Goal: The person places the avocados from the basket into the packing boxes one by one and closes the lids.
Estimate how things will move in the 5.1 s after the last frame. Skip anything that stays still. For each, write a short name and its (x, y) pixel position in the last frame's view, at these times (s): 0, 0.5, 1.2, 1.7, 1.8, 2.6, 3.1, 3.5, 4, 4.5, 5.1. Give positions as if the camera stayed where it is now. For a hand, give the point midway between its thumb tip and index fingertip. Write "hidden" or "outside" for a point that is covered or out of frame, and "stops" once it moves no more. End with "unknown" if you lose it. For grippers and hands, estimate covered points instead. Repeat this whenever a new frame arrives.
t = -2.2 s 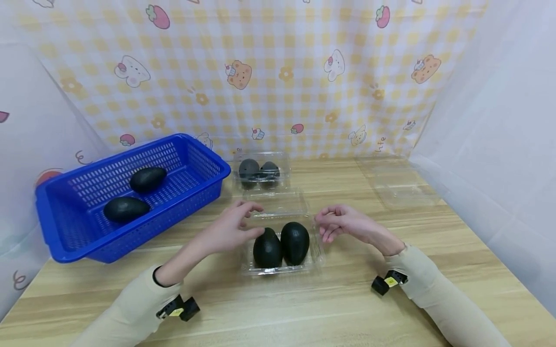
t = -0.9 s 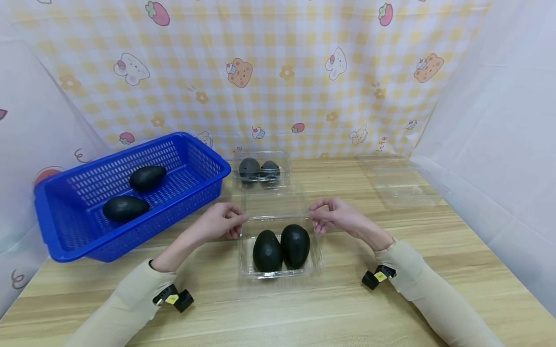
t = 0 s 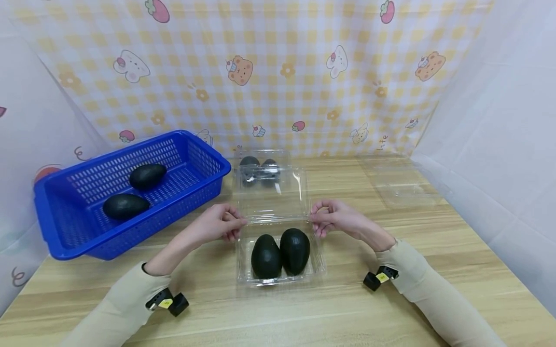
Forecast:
clear plastic box with two avocados: (278, 234) (278, 232) (278, 224) (279, 227) (279, 227) (278, 234) (277, 234) (277, 234) (278, 235) (277, 225) (276, 215)
left hand: (241, 223) (242, 223) (240, 212) (238, 209) (237, 209) (234, 209) (233, 207) (234, 210) (235, 222) (235, 217) (235, 216)
right hand: (308, 218) (307, 218) (307, 210) (309, 208) (309, 208) (310, 207) (311, 206) (310, 208) (309, 218) (309, 212) (309, 210)

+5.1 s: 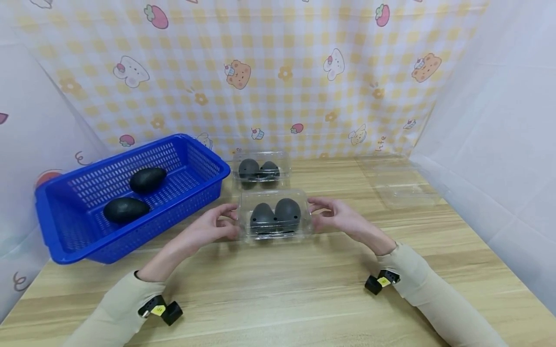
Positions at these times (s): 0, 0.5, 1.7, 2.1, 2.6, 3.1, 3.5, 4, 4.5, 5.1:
clear plastic box with two avocados: (275, 217) (275, 217) (274, 213) (273, 213) (275, 212) (282, 209) (291, 207) (306, 204) (320, 201) (329, 196)
left hand: (235, 218) (236, 228) (239, 237) (237, 237) (239, 237) (251, 234) (264, 231) (280, 228) (295, 226) (306, 218)
right hand: (308, 211) (306, 218) (305, 231) (306, 230) (307, 230) (316, 226) (327, 223) (341, 219) (353, 215) (362, 209)

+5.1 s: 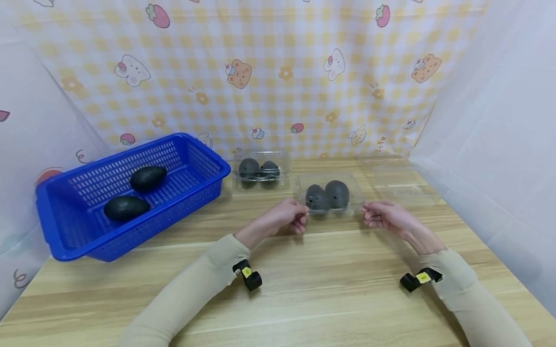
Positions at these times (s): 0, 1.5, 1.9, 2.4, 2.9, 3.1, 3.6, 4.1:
clear plastic box with two avocados: (328, 196) (323, 171) (322, 168) stops
left hand: (305, 217) (304, 183) (304, 179) (304, 177) (307, 178) (310, 181) (324, 191) (339, 193)
right hand: (362, 209) (350, 177) (349, 174) (348, 173) (347, 171) (348, 169) (354, 164) (382, 158)

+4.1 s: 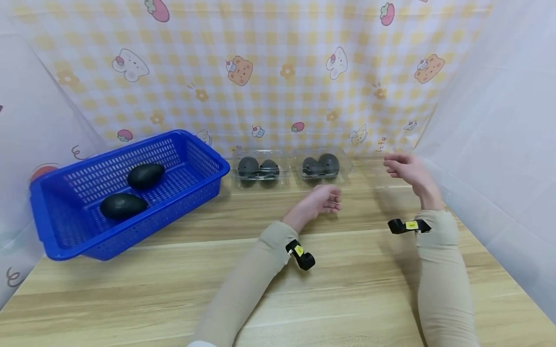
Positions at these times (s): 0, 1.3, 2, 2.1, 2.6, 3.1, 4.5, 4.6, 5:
clear plastic clamshell box: (400, 183) (400, 183) (390, 193) (389, 194) (391, 200) (388, 203) (384, 225) (385, 226) (380, 231)
left hand: (339, 193) (360, 200) (359, 192) (360, 193) (356, 199) (354, 205) (347, 227) (346, 229) (342, 236)
right hand: (384, 159) (432, 182) (416, 193) (417, 195) (421, 204) (420, 207) (419, 229) (419, 230) (416, 233)

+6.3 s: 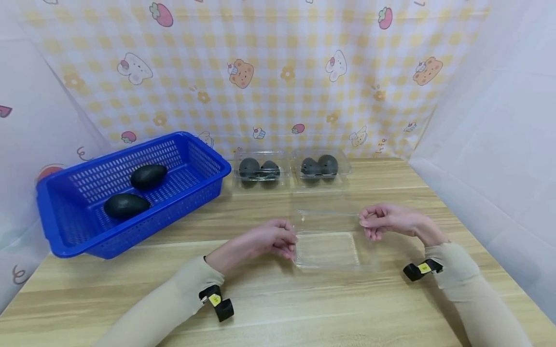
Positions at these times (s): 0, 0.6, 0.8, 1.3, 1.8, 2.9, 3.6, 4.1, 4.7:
clear plastic clamshell box: (329, 233) (308, 232) (303, 233) (298, 232) stops
left hand: (292, 242) (270, 244) (266, 244) (261, 246) (258, 240) (194, 185) (143, 170) (125, 179) (123, 204)
right hand: (362, 228) (339, 226) (335, 226) (332, 224) stops

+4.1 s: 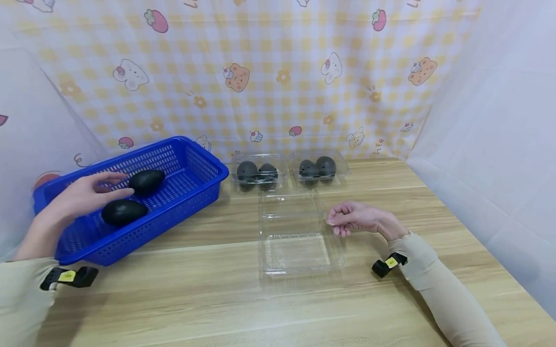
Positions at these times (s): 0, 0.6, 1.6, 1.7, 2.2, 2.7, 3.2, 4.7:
dark green avocado: (124, 212) (126, 212) (114, 197) (117, 193) (140, 185) (175, 190) (207, 200) (291, 235)
left hand: (122, 184) (120, 210) (111, 192) (112, 187) (136, 180) (172, 184) (204, 195) (288, 232)

